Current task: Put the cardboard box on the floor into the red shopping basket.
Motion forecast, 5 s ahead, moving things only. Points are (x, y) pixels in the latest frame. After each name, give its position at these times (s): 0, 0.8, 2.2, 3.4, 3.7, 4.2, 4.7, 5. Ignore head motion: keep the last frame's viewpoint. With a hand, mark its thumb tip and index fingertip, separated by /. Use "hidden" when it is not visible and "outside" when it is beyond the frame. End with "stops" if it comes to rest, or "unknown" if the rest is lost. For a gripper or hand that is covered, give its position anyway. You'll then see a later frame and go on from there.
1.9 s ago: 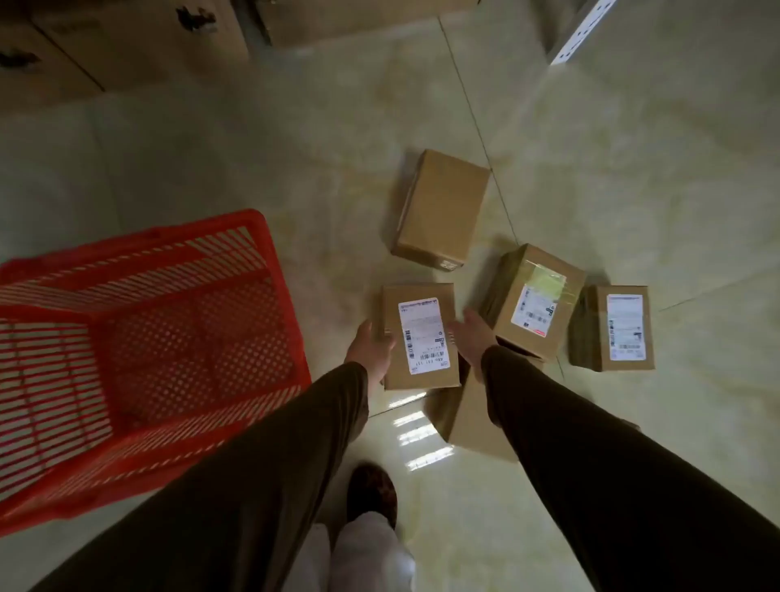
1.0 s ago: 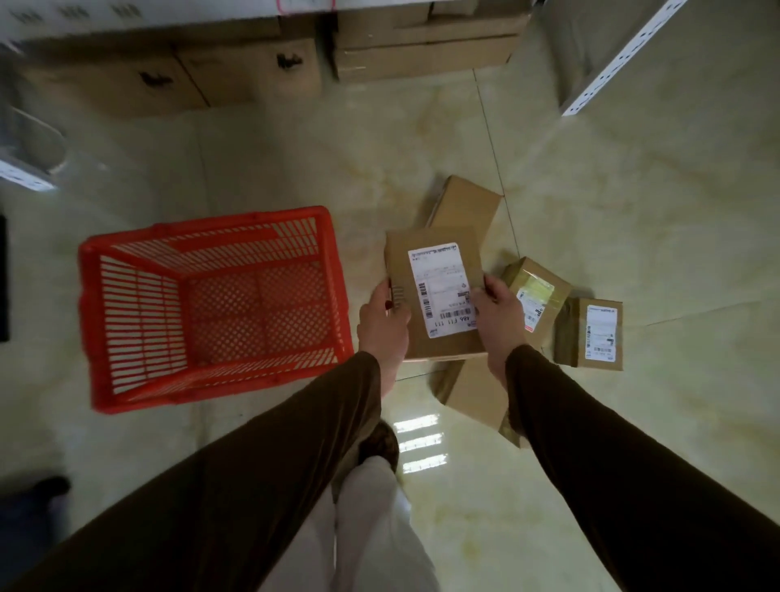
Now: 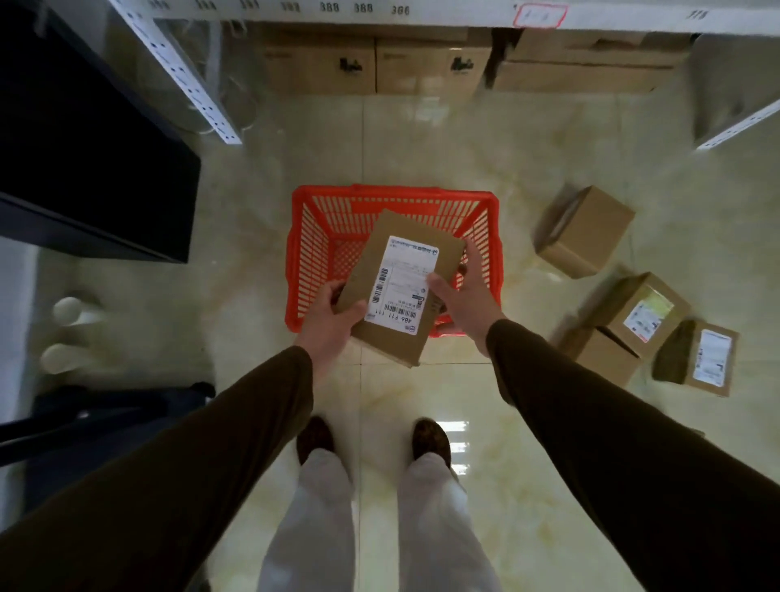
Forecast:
cardboard box with white label: (401, 287) (384, 250) (357, 267) stops
left hand: (366, 302)/(355, 285) (355, 266)/(331, 239) (335, 252)/(338, 225) (337, 261)/(337, 223) (353, 267)/(351, 230) (429, 305)/(430, 268) (533, 339)/(525, 298) (580, 331)/(567, 292)
right hand: (430, 279)/(463, 235) (411, 261)/(433, 248) (379, 292)/(384, 295) (384, 277)/(388, 272) (419, 275)/(424, 267) (514, 313)/(523, 308) (634, 349)/(636, 340) (657, 330)/(661, 321)

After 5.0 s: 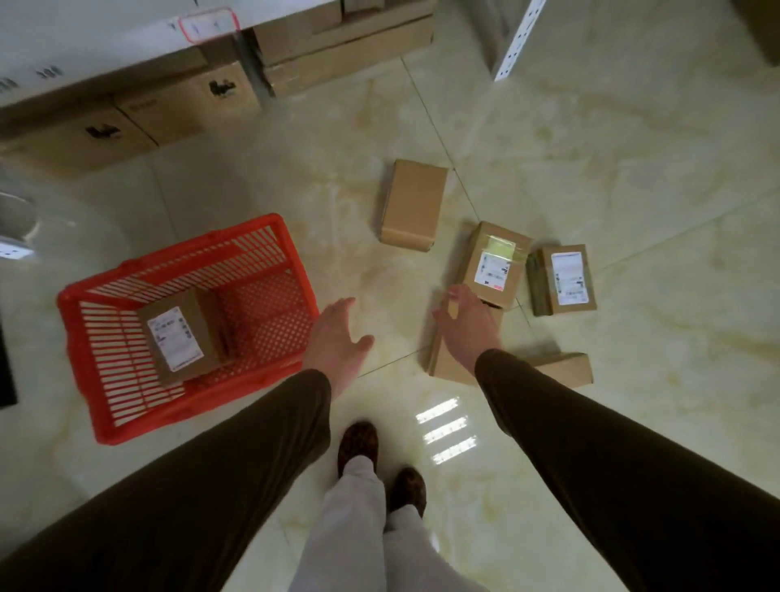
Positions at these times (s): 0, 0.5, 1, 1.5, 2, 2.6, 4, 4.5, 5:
cardboard box with side label: (413, 204) (413, 204) (413, 204) (414, 204) (402, 191) (266, 251) (209, 317) (226, 312) (232, 313)
left hand: (369, 334)/(349, 297) (403, 267)/(378, 243) (397, 223)/(377, 211) (397, 230)/(390, 218) (378, 232)/(373, 217) (237, 298)/(220, 278) (164, 323)/(147, 310) (191, 310)/(185, 275) (201, 301)/(197, 281)
right hand: (436, 304)/(448, 289) (459, 242)/(461, 232) (441, 222)/(448, 212) (435, 226)/(435, 215) (441, 216)/(441, 196) (302, 267)/(313, 239) (238, 310)/(259, 300) (242, 312)/(274, 302) (261, 327)/(274, 330)

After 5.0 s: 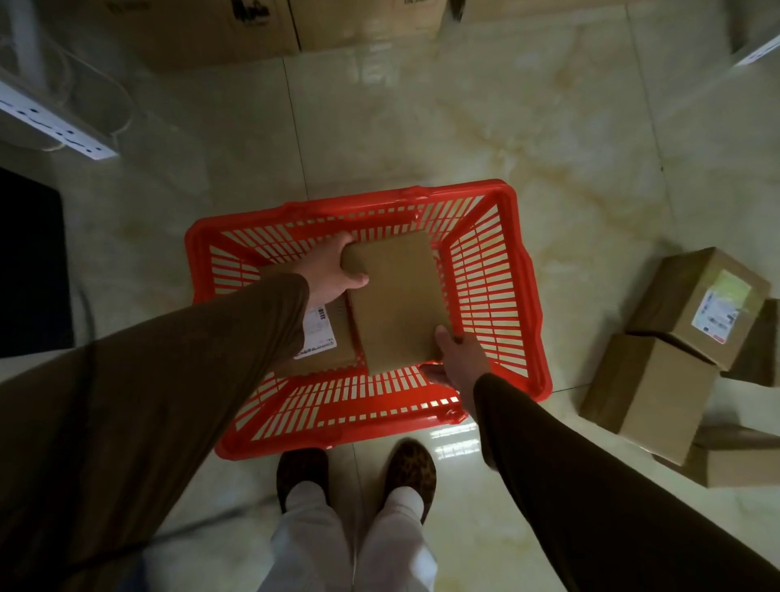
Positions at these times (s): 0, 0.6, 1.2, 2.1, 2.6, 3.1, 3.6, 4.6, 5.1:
plain cardboard box: (652, 397) (652, 397) (652, 397) (652, 397) (652, 397) (652, 397) (662, 402) (656, 404) (517, 366)
left hand: (370, 280)/(361, 247) (357, 288)/(347, 249) (368, 330)/(347, 261) (722, 456)/(683, 364) (764, 439)/(707, 372) (687, 402)/(648, 367) (669, 407)/(641, 383) (654, 457)/(598, 400) (472, 390)/(433, 338)
right hand: (437, 330)/(442, 334) (427, 346)/(435, 335) (470, 327)/(469, 310) outside outside (743, 425)/(735, 406) (708, 422)/(695, 397) (739, 387)/(706, 348) (581, 340)/(637, 252)

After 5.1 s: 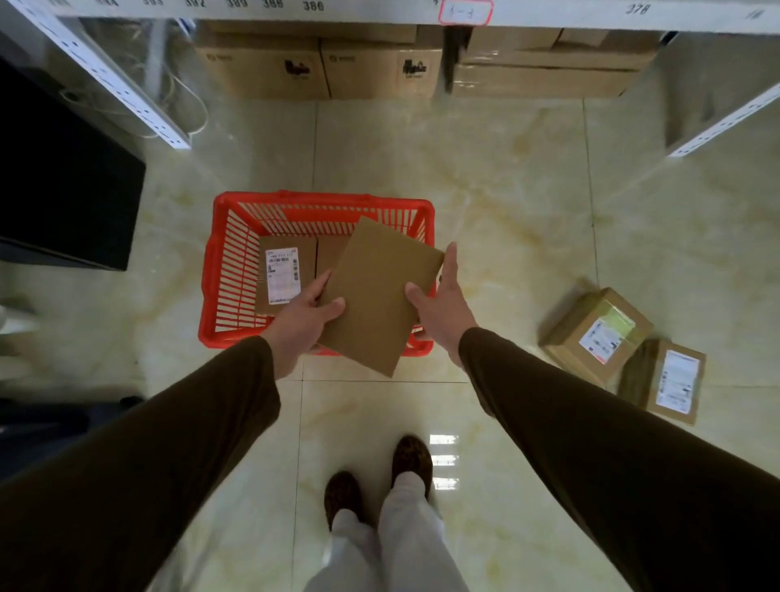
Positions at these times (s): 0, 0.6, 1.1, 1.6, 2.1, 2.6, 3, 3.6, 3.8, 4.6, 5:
plain cardboard box: (378, 297) (302, 282) (295, 272) (294, 274) (284, 278) (282, 275) (275, 270) stops
left hand: (342, 298)/(333, 271) (261, 281)/(255, 268) (265, 261)/(242, 247) (274, 252)/(266, 219) (269, 252)/(269, 224) (265, 258)/(265, 220) (262, 252)/(259, 212) (263, 254)/(254, 209) (257, 255)/(246, 210) (389, 353)/(385, 311) (500, 387)/(490, 341)
right hand: (407, 280)/(454, 240) (325, 282)/(358, 257) (329, 280)/(350, 272) (309, 285)/(330, 293) (299, 295)/(313, 307) (291, 288)/(308, 305) (293, 300)/(297, 309) (297, 308)/(303, 308) (302, 305)/(306, 306) (468, 387)/(466, 377) (586, 421)/(579, 409)

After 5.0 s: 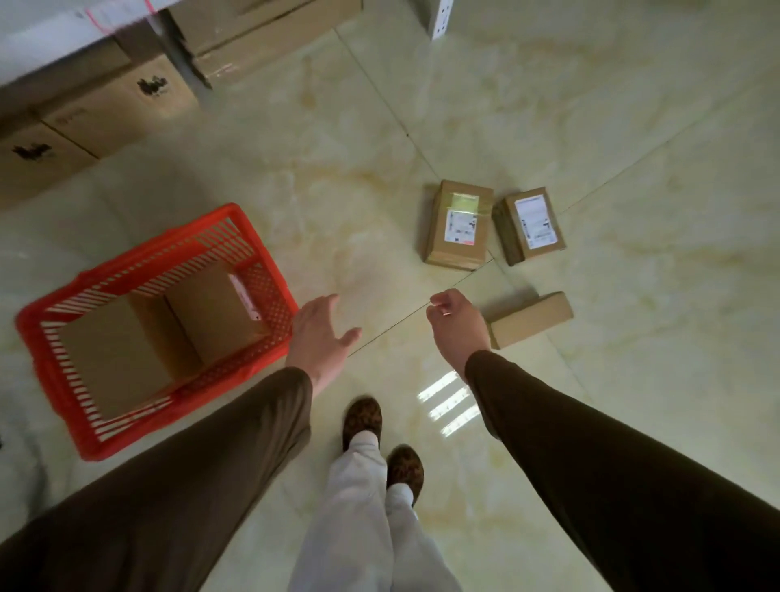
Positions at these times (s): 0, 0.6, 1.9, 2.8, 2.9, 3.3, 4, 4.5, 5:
cardboard box with yellow and white label: (459, 225) (459, 225) (445, 204) (220, 284) (199, 294) (177, 312) (207, 303) (205, 303) (194, 315)
left hand: (357, 327)/(333, 294) (434, 256)/(405, 235) (430, 219)/(423, 201) (193, 334)/(169, 313) (171, 344)/(148, 326) (136, 356)/(115, 337) (144, 311)/(135, 303) (161, 290)/(156, 260) (154, 294)/(160, 266)
right hand: (437, 308)/(432, 301) (498, 246)/(497, 239) (477, 219)/(476, 208) (260, 288)/(258, 272) (236, 301)/(237, 285) (167, 291)/(214, 243) (227, 289)/(250, 296) (216, 321)/(256, 308) (210, 330)/(239, 325)

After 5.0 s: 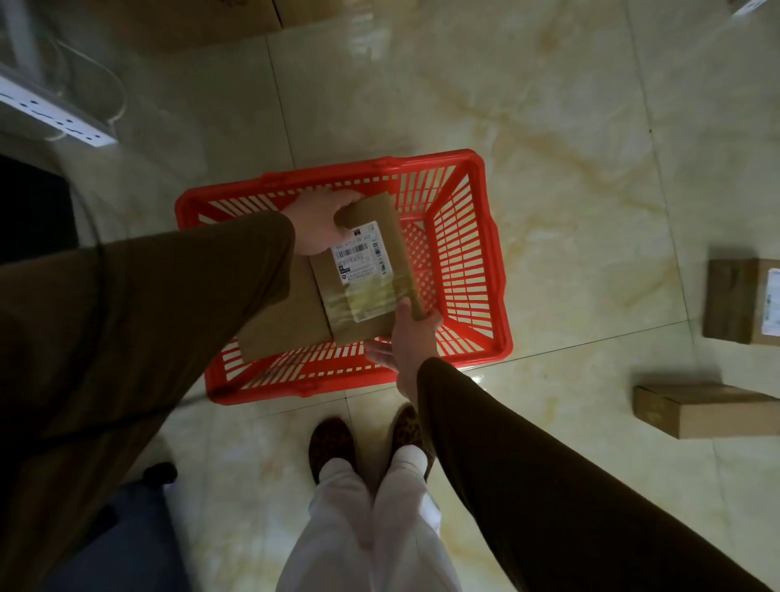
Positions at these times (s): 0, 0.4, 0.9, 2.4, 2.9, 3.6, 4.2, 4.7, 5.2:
long narrow cardboard box: (709, 411) (709, 411) (709, 411) (709, 411) (709, 411) (709, 411) (713, 416) (776, 389) outside
left hand: (350, 233)/(362, 197) (344, 240)/(345, 203) (336, 246)/(323, 198) (764, 403)/(736, 339) outside outside/(747, 291) (699, 389)/(654, 370) (741, 375)/(690, 363) (769, 367)/(718, 346)
right hand: (402, 303)/(424, 304) (398, 319)/(395, 324) (404, 323)/(403, 324) outside outside outside (765, 393)/(756, 395) outside outside

